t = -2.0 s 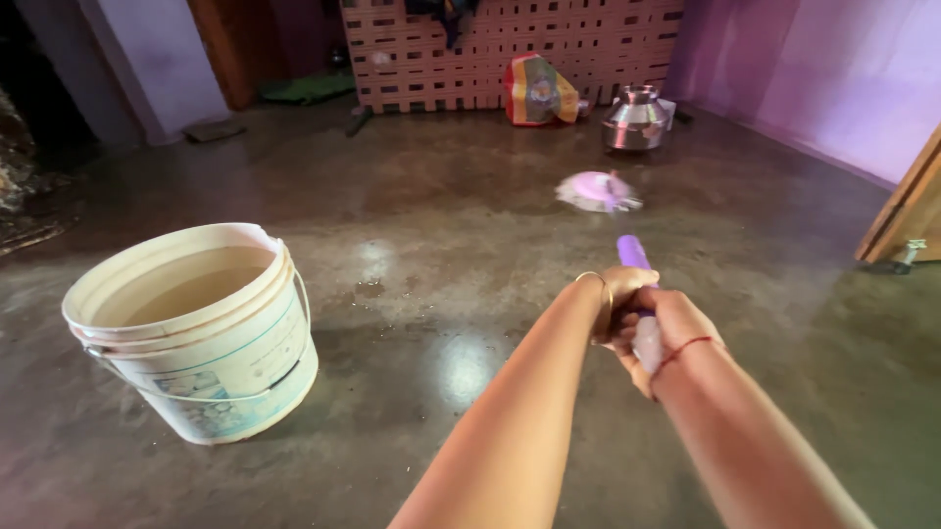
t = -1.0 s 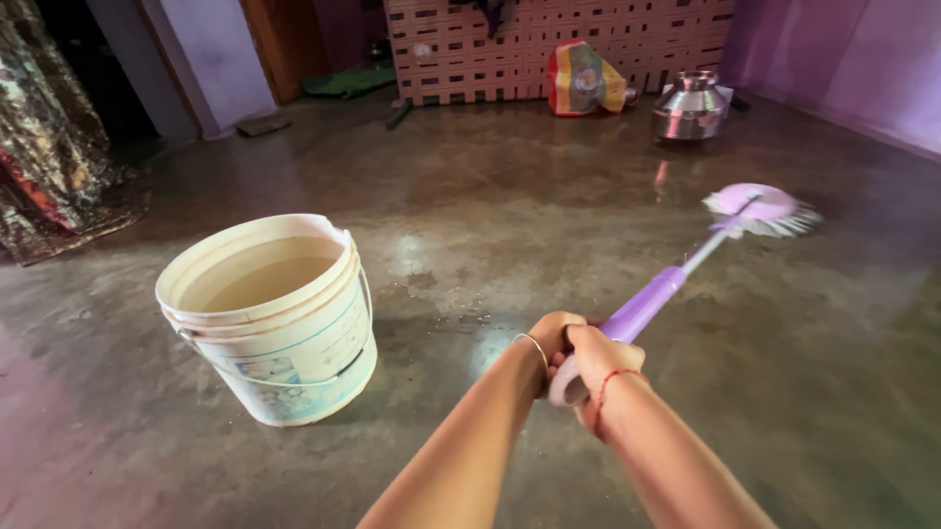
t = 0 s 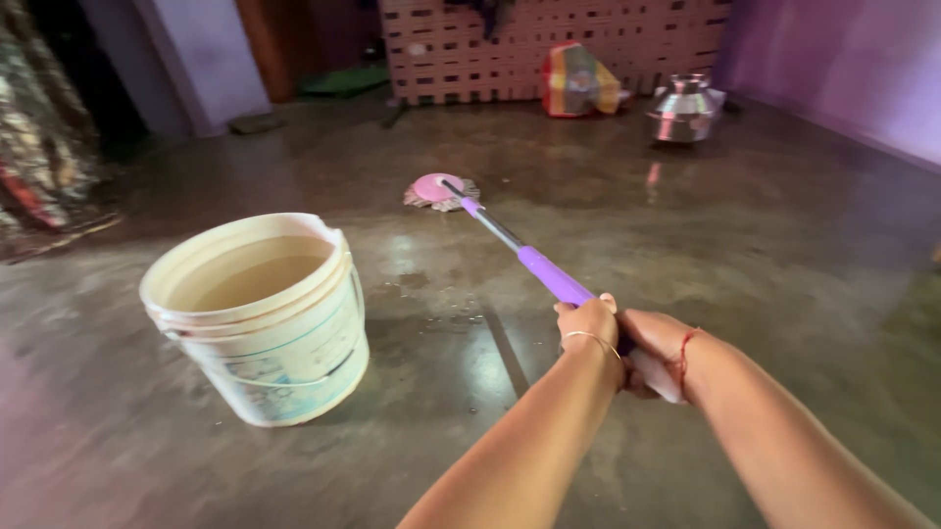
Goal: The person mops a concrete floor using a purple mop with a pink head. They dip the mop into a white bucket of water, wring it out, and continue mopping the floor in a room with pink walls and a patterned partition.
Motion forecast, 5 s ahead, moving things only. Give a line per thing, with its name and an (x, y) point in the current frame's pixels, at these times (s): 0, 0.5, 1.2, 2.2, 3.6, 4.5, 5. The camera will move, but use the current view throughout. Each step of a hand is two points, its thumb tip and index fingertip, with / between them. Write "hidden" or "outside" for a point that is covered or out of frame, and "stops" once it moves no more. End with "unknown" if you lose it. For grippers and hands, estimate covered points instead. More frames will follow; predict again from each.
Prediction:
purple mop with pink head: (503, 235) (554, 220) (524, 192) (571, 162) (496, 192) (424, 218) (446, 258)
left hand: (606, 297)/(574, 296) (637, 298)/(612, 293) (454, 224)/(456, 238) (587, 194)/(571, 224) (462, 258)/(464, 270) (460, 246)/(471, 264) (500, 349)/(505, 349)
right hand: (597, 316)/(601, 339) (619, 316)/(615, 327) (506, 289)/(513, 285) (583, 188)/(584, 199) (459, 260)/(462, 262) (476, 280)/(479, 296) (463, 287)/(473, 305)

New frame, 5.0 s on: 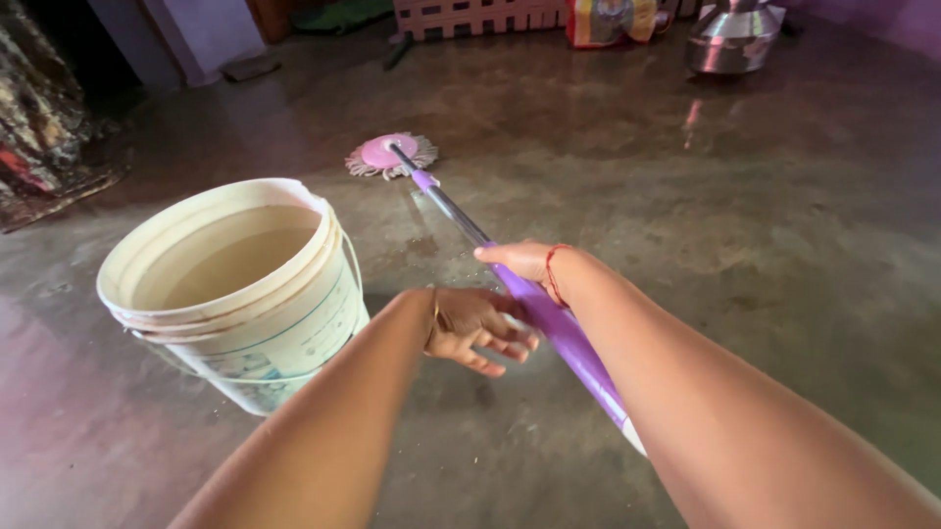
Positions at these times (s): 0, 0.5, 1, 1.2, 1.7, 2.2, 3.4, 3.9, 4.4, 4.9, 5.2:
purple mop with pink head: (463, 222) (435, 235) (469, 258) (482, 250) (571, 231) (556, 254) (530, 245) (633, 230) (531, 252) (459, 251) (494, 241)
left hand: (526, 338)/(533, 336) (460, 259)/(476, 286) (425, 346)/(441, 369) (447, 294)/(446, 312) (494, 284)/(496, 292) (466, 267)/(449, 258) (500, 251)/(511, 281) (496, 240)/(511, 260) (500, 244)/(512, 269) (495, 285)/(493, 295) (527, 247)/(523, 277)
right hand: (483, 258)/(496, 277) (460, 280)/(472, 296) (481, 308)/(495, 320) (497, 279)/(517, 303) (575, 258)/(585, 288) (527, 327)/(530, 333) (523, 279)/(545, 303) (603, 254)/(620, 276) (512, 337)/(507, 338) (472, 348)/(488, 342) (510, 290)/(532, 311)

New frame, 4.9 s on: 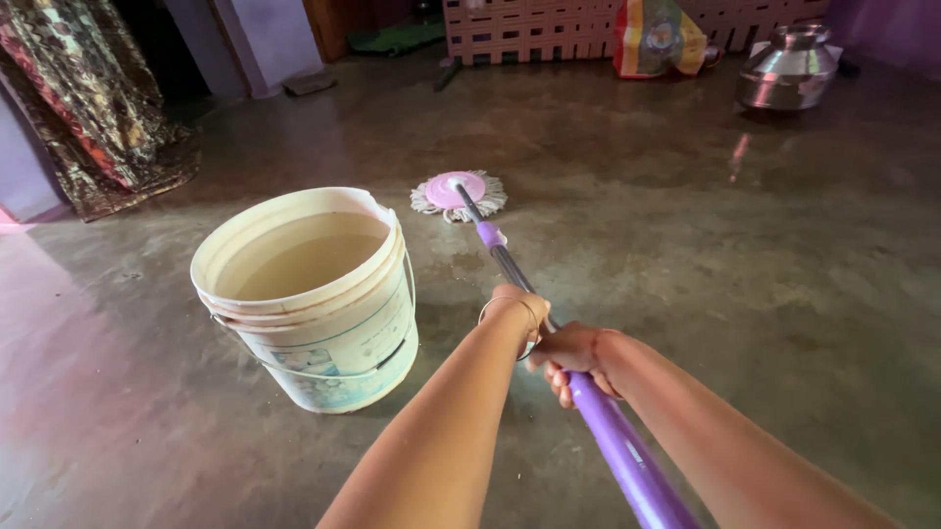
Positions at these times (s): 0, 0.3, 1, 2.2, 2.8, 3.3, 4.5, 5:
purple mop with pink head: (513, 273) (545, 265) (682, 290) (489, 271) (604, 214) (696, 223) (539, 274) (536, 279)
left hand: (544, 308)/(541, 318) (577, 273)/(571, 302) (587, 268)/(581, 297) (526, 277)/(508, 294) (624, 207)/(622, 238) (655, 218)/(636, 248) (559, 292)/(548, 314) (595, 339)/(566, 324)
right hand: (526, 368)/(542, 363) (561, 314)/(582, 336) (651, 301)/(622, 330) (494, 344)/(509, 366) (602, 234)/(603, 250) (679, 233)/(677, 245) (531, 350)/(533, 356) (594, 346)/(590, 352)

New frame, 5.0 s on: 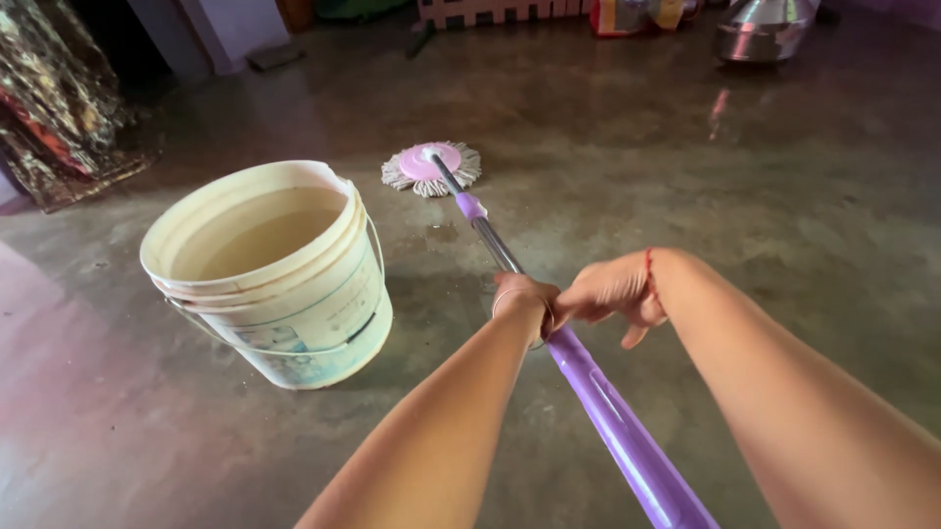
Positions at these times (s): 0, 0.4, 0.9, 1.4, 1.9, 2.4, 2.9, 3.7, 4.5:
purple mop with pink head: (500, 253) (528, 268) (635, 303) (578, 312) (533, 308) (623, 301) (783, 289) (676, 287) (553, 290)
left hand: (561, 311)/(532, 297) (552, 340)/(524, 306) (617, 356)/(611, 314) (600, 319)/(558, 327) (524, 322)/(491, 345) (546, 322)/(545, 345) (608, 293)/(606, 298) (553, 304)/(549, 305) (537, 293)/(527, 305)
right hand: (553, 320)/(552, 325) (587, 261)/(590, 257) (618, 253)/(626, 260) (581, 276)/(596, 289) (523, 283)/(554, 285) (603, 289)/(595, 322) (766, 268)/(752, 302) (649, 286)/(653, 304) (531, 295)/(549, 315)

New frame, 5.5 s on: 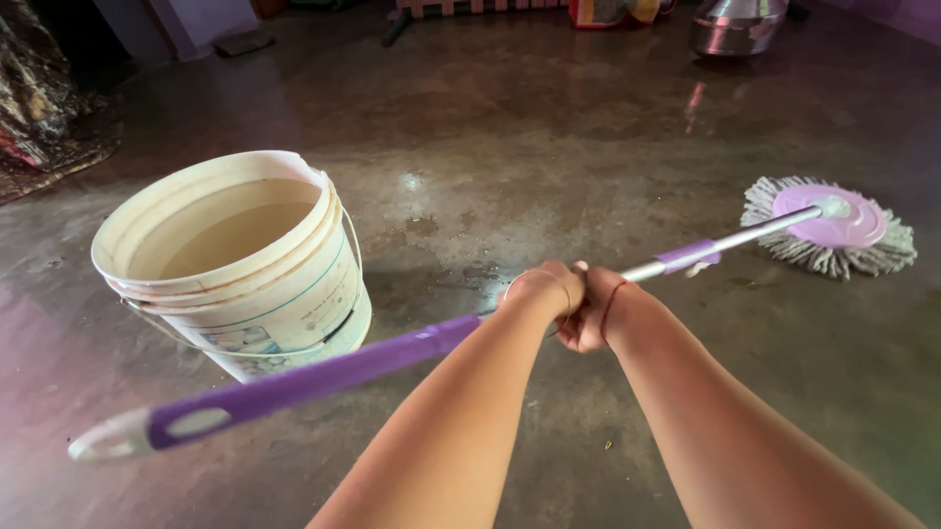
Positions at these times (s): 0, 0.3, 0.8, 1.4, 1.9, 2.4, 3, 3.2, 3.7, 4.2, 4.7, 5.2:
purple mop with pink head: (625, 278) (593, 280) (540, 290) (559, 293) (534, 318) (442, 335) (388, 334) (358, 340) (432, 320) (494, 301) (378, 331) (443, 316)
left hand: (581, 264)/(560, 285) (577, 278)/(547, 292) (545, 318)/(535, 302) (555, 328)/(531, 324) (559, 350)/(534, 340) (539, 332)/(505, 320) (480, 313)/(455, 315) (443, 297)/(422, 307) (503, 264)/(489, 272) (583, 287)/(564, 290) (467, 305)/(449, 307) (514, 273)/(495, 280)
right hand: (575, 269)/(567, 292) (635, 242)/(620, 272) (561, 270)/(564, 290) (602, 257)/(596, 275) (600, 263)/(600, 292) (539, 289)/(539, 311) (504, 277)/(501, 303) (497, 282)/(494, 307) (555, 271)/(547, 288) (622, 274)/(612, 281) (498, 290)/(495, 299) (568, 268)/(565, 276)

